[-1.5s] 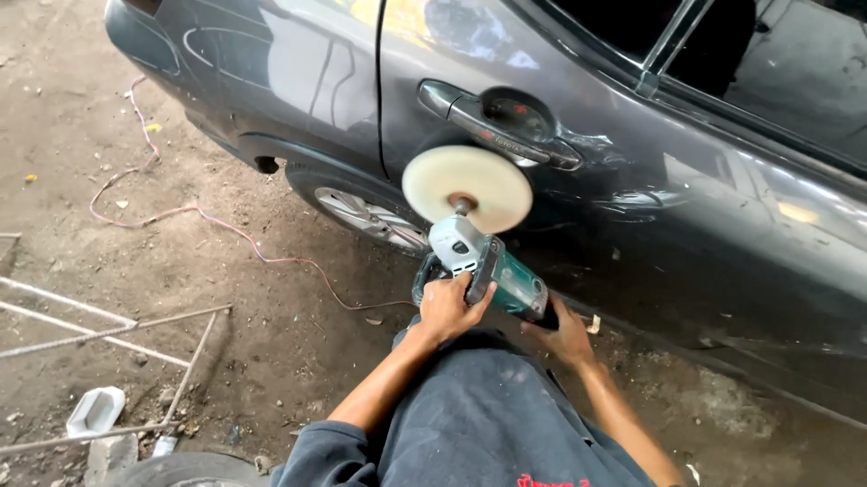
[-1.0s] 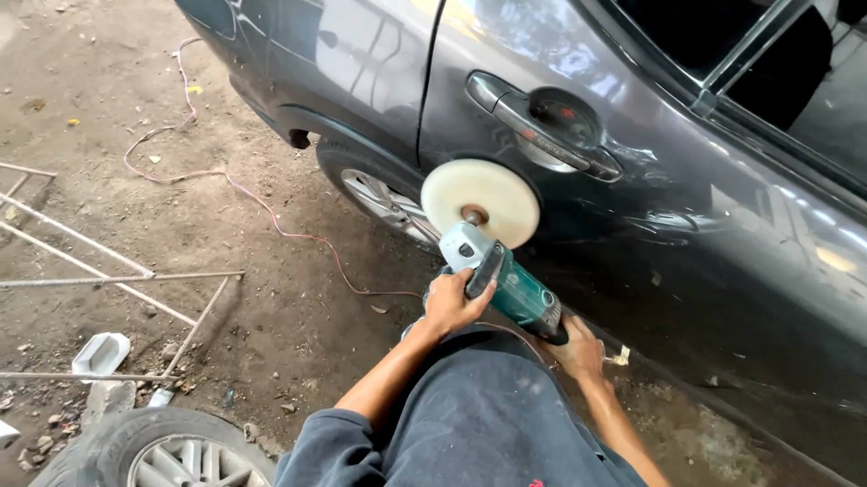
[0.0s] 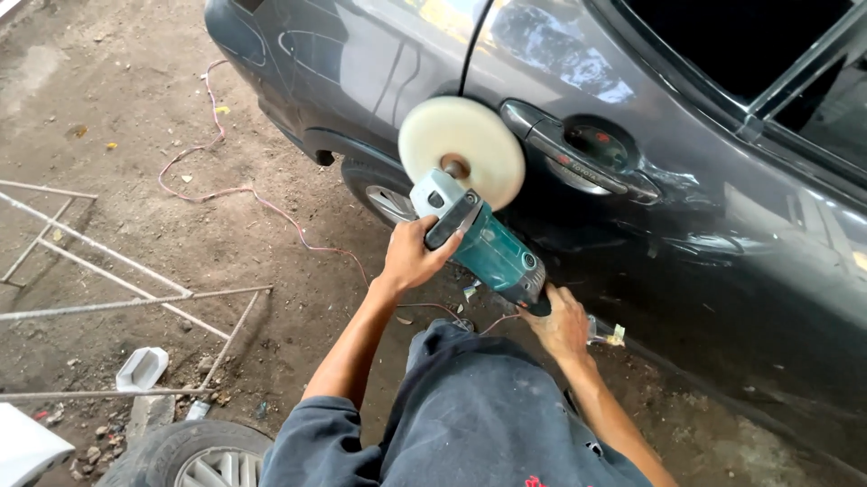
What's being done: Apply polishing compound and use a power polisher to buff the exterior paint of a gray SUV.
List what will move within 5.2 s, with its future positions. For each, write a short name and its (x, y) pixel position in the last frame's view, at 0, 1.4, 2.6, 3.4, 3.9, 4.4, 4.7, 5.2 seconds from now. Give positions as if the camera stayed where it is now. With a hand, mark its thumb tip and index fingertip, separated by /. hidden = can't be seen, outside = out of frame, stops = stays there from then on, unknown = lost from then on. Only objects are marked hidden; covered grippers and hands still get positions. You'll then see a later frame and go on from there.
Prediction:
teal power polisher with white pad: (458, 210) (544, 282) (708, 322) (598, 301) (661, 321) (597, 302) (525, 274) (520, 280)
left hand: (459, 236)/(439, 240) (580, 334)/(548, 332) (797, 400)/(741, 381) (639, 342)/(609, 340) (727, 382)/(690, 371) (652, 362)/(616, 351) (573, 350)/(546, 334) (537, 357)/(520, 333)
right hand: (521, 311)/(543, 286) (571, 364)/(596, 344) (700, 426)/(724, 413) (632, 399)/(655, 380) (673, 440)/(700, 424) (611, 401)/(633, 386) (521, 366)/(553, 345) (504, 324)/(551, 315)

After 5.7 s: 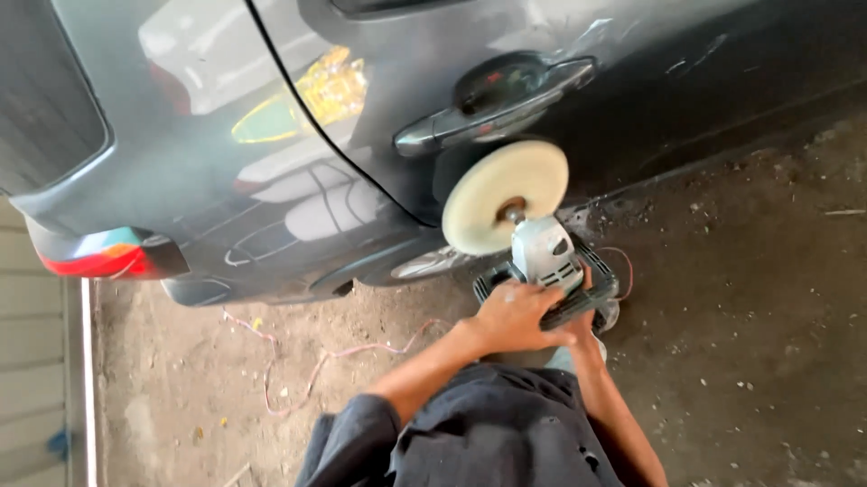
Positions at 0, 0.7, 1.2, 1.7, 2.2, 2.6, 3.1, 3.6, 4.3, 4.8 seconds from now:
teal power polisher with white pad: (539, 246) (358, 235) (402, 248) (425, 237) (325, 216) (374, 234) (423, 233) (312, 210) (400, 249) (478, 251)
left hand: (568, 343)/(556, 303) (329, 309)/(324, 293) (376, 326)/(370, 307) (400, 311)/(398, 292) (311, 303)/(303, 282) (352, 321)/(351, 297) (405, 311)/(403, 298) (309, 285)/(296, 282) (378, 322)/(379, 312) (454, 310)/(450, 295)
right hand: (547, 292)/(571, 260) (366, 300)/(415, 253) (400, 303)/(439, 264) (431, 291)/(460, 258) (328, 275)/(370, 222) (381, 288)/(413, 243) (436, 278)/(469, 230) (333, 269)/(370, 208) (392, 305)/(432, 260) (462, 290)/(492, 263)

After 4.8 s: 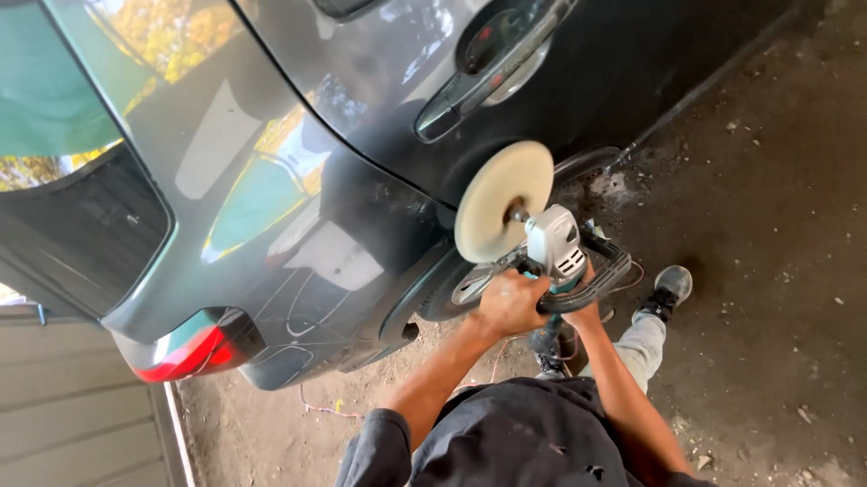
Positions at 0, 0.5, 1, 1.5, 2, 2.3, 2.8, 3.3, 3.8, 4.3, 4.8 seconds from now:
teal power polisher with white pad: (547, 241) (450, 273) (382, 267) (381, 287) (270, 242) (335, 193) (399, 102) (452, 51) (514, 28) (458, 28) (457, 50)
left hand: (547, 308)/(538, 294) (460, 353)/(450, 333) (394, 344)/(387, 341) (379, 365)/(374, 353) (287, 333)/(272, 316) (344, 272)/(327, 272) (402, 189)/(384, 178) (441, 152)/(437, 113) (512, 116)/(490, 105) (479, 97)/(452, 88) (455, 141)/(451, 104)
right hand: (543, 287)/(564, 250) (474, 319)/(487, 282) (409, 324)/(419, 279) (396, 340)/(422, 281) (324, 298)/(326, 231) (361, 265)/(382, 210) (417, 198)/(465, 117) (450, 154)/(499, 81) (483, 124)/(532, 69) (455, 134)/(513, 61) (452, 147)/(500, 83)

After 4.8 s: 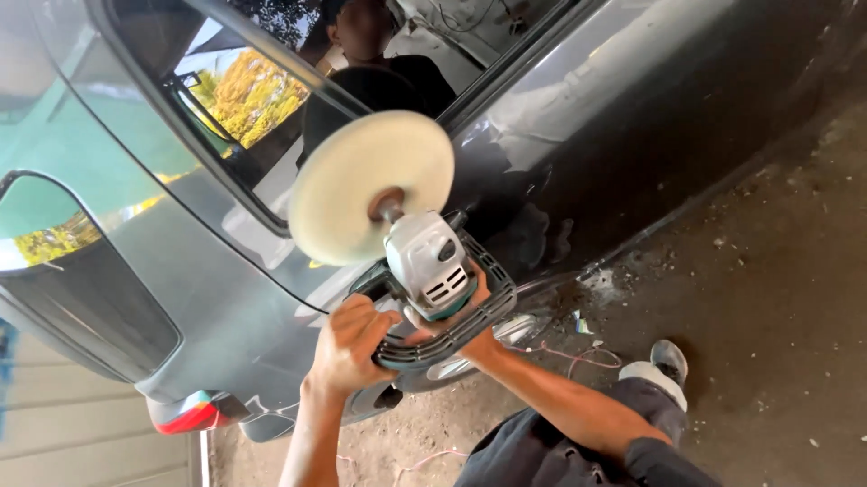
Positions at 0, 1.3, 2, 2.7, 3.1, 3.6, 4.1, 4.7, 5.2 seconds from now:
teal power polisher with white pad: (420, 250) (597, 205) (536, 277) (603, 204) (580, 245) (634, 211) (622, 202) (563, 225) (545, 227)
left hand: (400, 343)/(396, 321) (610, 291)/(602, 270) (570, 352)/(562, 329) (617, 296)/(616, 273) (665, 305)/(643, 299) (735, 276)/(689, 249) (706, 247)/(671, 238) (590, 235)/(603, 246) (561, 253)/(576, 250)
right hand: (415, 316)/(463, 261) (626, 259)/(640, 202) (573, 286)/(567, 242) (628, 244)/(639, 189) (626, 269)/(626, 217) (709, 226)/(696, 202) (730, 218)/(713, 177) (629, 238)/(573, 189) (620, 235)/(542, 201)

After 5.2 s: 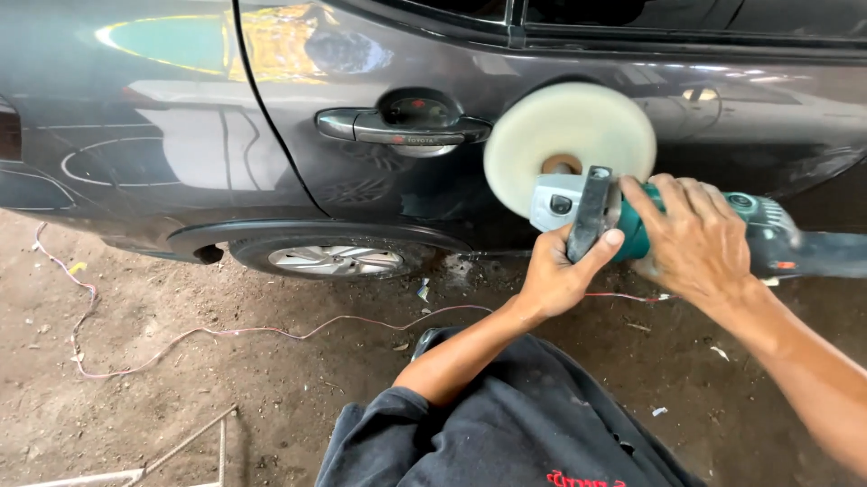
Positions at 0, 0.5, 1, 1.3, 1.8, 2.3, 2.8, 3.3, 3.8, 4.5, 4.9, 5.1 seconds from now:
teal power polisher with white pad: (603, 206) (557, 232) (611, 203) (589, 226) (658, 240) (726, 264) (691, 260) (639, 261) (664, 281) (692, 252) stops
left hand: (616, 237)/(614, 244) (588, 257)/(574, 272) (668, 241)/(640, 259) (670, 276)/(637, 267) (709, 346)/(682, 307) (714, 349)/(687, 311) (680, 347)/(667, 314) (630, 345)/(630, 324) (650, 352)/(645, 323) (652, 321)/(670, 299) stops
right hand: (643, 257)/(626, 181) (593, 276)/(582, 211) (644, 245)/(655, 182) (626, 262)/(642, 220) (644, 288)/(671, 266) (663, 304)/(702, 281) (643, 284)/(682, 272) (597, 300)/(647, 275) (614, 304)/(644, 293) (638, 298)/(704, 276) stops

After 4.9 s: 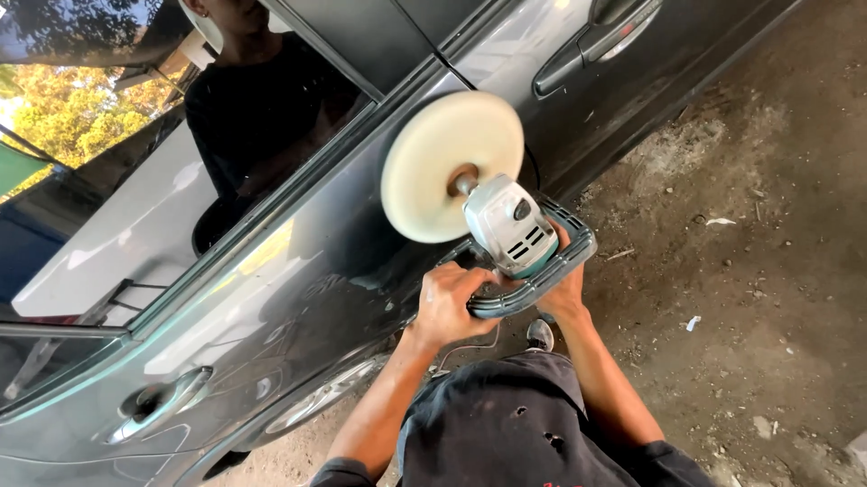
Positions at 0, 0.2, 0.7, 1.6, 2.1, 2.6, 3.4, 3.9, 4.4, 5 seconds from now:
teal power polisher with white pad: (501, 219) (503, 218) (457, 240) (493, 237) (547, 223) (523, 240) (531, 215) (529, 236) (502, 253) (551, 218)
left hand: (497, 313)/(493, 284) (494, 313)/(494, 283) (472, 342)/(466, 308) (512, 327)/(506, 306) (546, 301)/(536, 280) (521, 319)/(513, 297) (533, 294)/(524, 276) (535, 314)/(521, 296) (522, 331)/(506, 317) (558, 315)/(541, 293)
right hand: (500, 280)/(543, 218) (499, 279)/(545, 219) (477, 293)/(502, 228) (499, 284)/(519, 231) (533, 271)/(563, 232) (506, 277)/(540, 241) (522, 273)/(566, 218) (514, 278)/(543, 238) (502, 295)/(529, 250) (442, 311)/(446, 257)

